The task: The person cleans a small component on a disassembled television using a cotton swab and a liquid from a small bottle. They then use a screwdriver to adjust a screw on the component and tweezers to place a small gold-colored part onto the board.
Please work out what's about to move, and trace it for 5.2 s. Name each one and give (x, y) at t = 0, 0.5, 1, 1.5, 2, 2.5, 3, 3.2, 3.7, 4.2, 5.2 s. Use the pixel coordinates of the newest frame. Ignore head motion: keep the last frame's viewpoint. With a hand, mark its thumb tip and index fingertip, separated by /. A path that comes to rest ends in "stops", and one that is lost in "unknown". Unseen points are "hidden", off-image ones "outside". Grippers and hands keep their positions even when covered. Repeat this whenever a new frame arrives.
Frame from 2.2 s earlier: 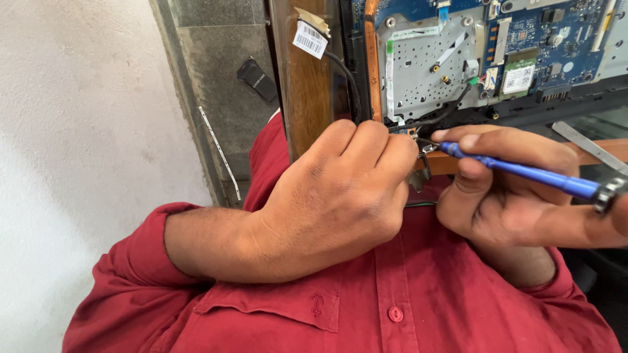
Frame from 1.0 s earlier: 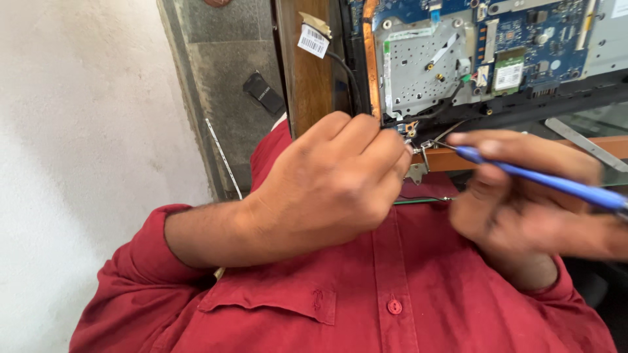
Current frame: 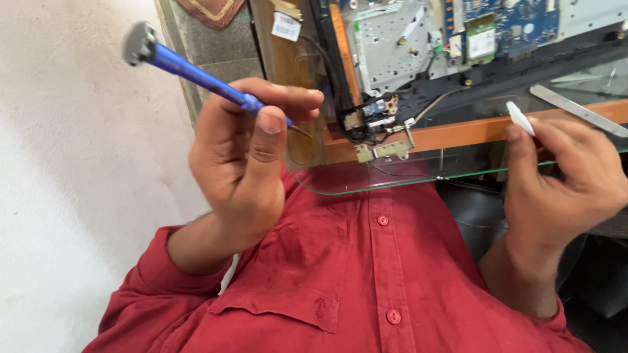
blue precision screwdriver: (211, 83) (244, 108) (243, 114) (243, 116) (250, 122) (250, 123) (264, 118) (266, 110) (294, 120) (296, 119) (303, 118)
small white plastic bottle: (520, 119) (427, 154) (349, 129) (339, 119) (338, 118) (338, 119) (399, 131) (394, 128) (400, 118) (402, 118) (418, 121)
left hand: (273, 117)/(279, 105) (294, 134)/(296, 114) (281, 139)/(299, 116) (292, 143)/(303, 116) (291, 141)/(301, 114) (294, 141)/(302, 114) (305, 144)/(306, 107) (319, 138)/(321, 103) (346, 131)/(342, 102) (349, 123)/(342, 96) (351, 122)/(341, 95)
right hand: (509, 135)/(521, 123) (421, 162)/(442, 163) (337, 152)/(357, 144) (318, 139)/(341, 136) (314, 141)/(336, 134) (313, 146)/(337, 134) (400, 142)/(417, 133) (399, 134)/(420, 116) (406, 119)/(420, 106) (413, 117)/(424, 107) (422, 119)/(436, 113)

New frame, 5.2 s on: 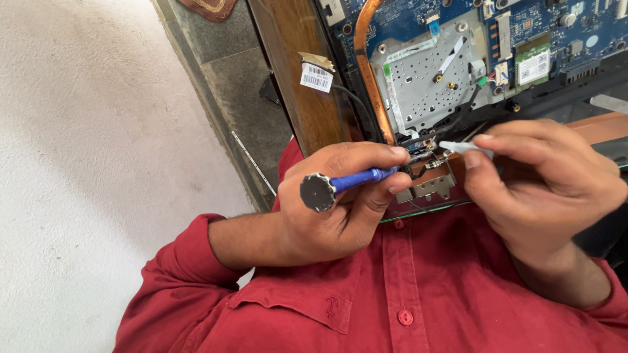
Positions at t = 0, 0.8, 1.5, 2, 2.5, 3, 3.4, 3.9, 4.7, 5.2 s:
blue precision screwdriver: (354, 179) (355, 205) (350, 207) (346, 199) (348, 186) (338, 223) (442, 331) outside outside outside
small white plastic bottle: (464, 148) (423, 166) (423, 169) (447, 159) (444, 148) (519, 147) (559, 130) stops
left hand: (404, 179)/(391, 153) (411, 192)/(396, 167) (408, 194)/(393, 169) (404, 192)/(392, 168) (400, 184)/(389, 162) (383, 201)/(376, 184) (474, 266)/(496, 263) (544, 326)/(610, 324) (529, 300)/(547, 295) (552, 236)/(541, 274)
right hand: (470, 146)/(485, 141) (424, 190)/(428, 177) (422, 194)/(429, 181) (458, 165)/(474, 156) (459, 149)/(474, 143) (534, 153)/(550, 155) (544, 191)/(582, 191) outside outside outside

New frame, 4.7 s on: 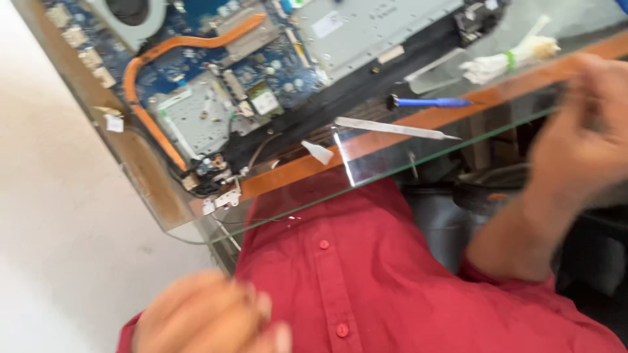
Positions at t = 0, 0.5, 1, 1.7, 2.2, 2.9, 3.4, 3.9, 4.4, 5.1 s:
small brass threaded insert: (202, 118) (202, 118) (202, 118) hidden hidden (229, 128) (249, 149) hidden hidden (311, 131)
left hand: (262, 281)/(264, 273) (300, 228)/(273, 257) (282, 212)/(269, 215) (311, 200)/(316, 179) (185, 134)/(175, 130) (186, 120)/(175, 120) (200, 149)/(189, 153) (172, 123)/(166, 114) (176, 125)/(173, 122) (121, 142)/(111, 143)
right hand: (565, 89)/(571, 74) outside outside (335, 152)/(339, 140) (294, 138)/(299, 125) (276, 124)/(274, 107) (239, 153)/(223, 141) (321, 125)/(320, 111) (303, 118)/(300, 103) (276, 138)/(289, 120)

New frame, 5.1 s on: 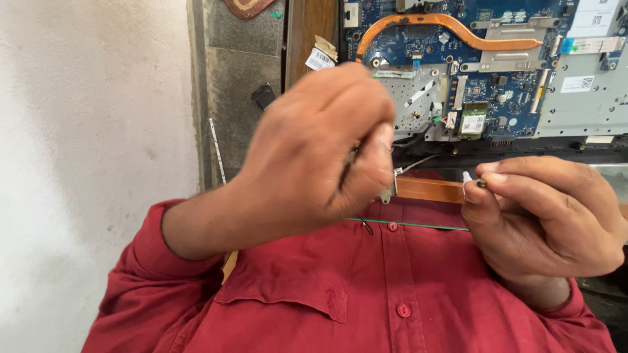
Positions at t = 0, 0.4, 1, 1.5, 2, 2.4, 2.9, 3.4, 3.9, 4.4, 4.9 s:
small brass threaded insert: (481, 183) hidden hidden hidden (417, 266) (422, 268) (401, 275) hidden hidden hidden hidden
metal hinge bracket: (388, 193) (388, 193) (388, 193) (388, 193) (388, 193) (388, 193) (388, 193) (388, 193) (388, 193) (371, 191) (370, 181)
left hand: (390, 141)/(375, 136) (426, 213)/(433, 194) (416, 199)/(410, 189) (390, 237)/(385, 231) (271, 226)/(272, 220) (225, 167)/(211, 176) (356, 299)/(360, 283) (351, 276)/(344, 257) (355, 260)/(351, 251) (338, 229)/(339, 227) (329, 212)/(334, 204)
right hand: (463, 180)/(493, 176) (435, 193)/(458, 188) (432, 204)/(434, 191) (404, 237)/(412, 230) (417, 273)/(415, 261) (427, 277)/(416, 266) (404, 280)/(400, 273) (379, 269)/(391, 255) (378, 267)/(381, 257) (388, 203)/(396, 198) (390, 180)/(397, 176)

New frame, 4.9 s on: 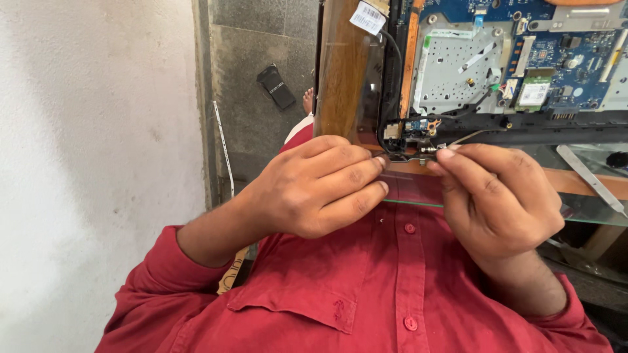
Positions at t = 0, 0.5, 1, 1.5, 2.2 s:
metal hinge bracket: (414, 157) (413, 140) (415, 136) stops
left hand: (370, 190)/(378, 180) (371, 168)/(376, 160) (372, 171)/(370, 168) (369, 168)/(365, 168) (367, 168)/(364, 168)
right hand: (434, 157)/(446, 151) (447, 130)/(455, 122) (451, 138)/(460, 132) (441, 128)/(456, 133) (452, 151)/(467, 142)

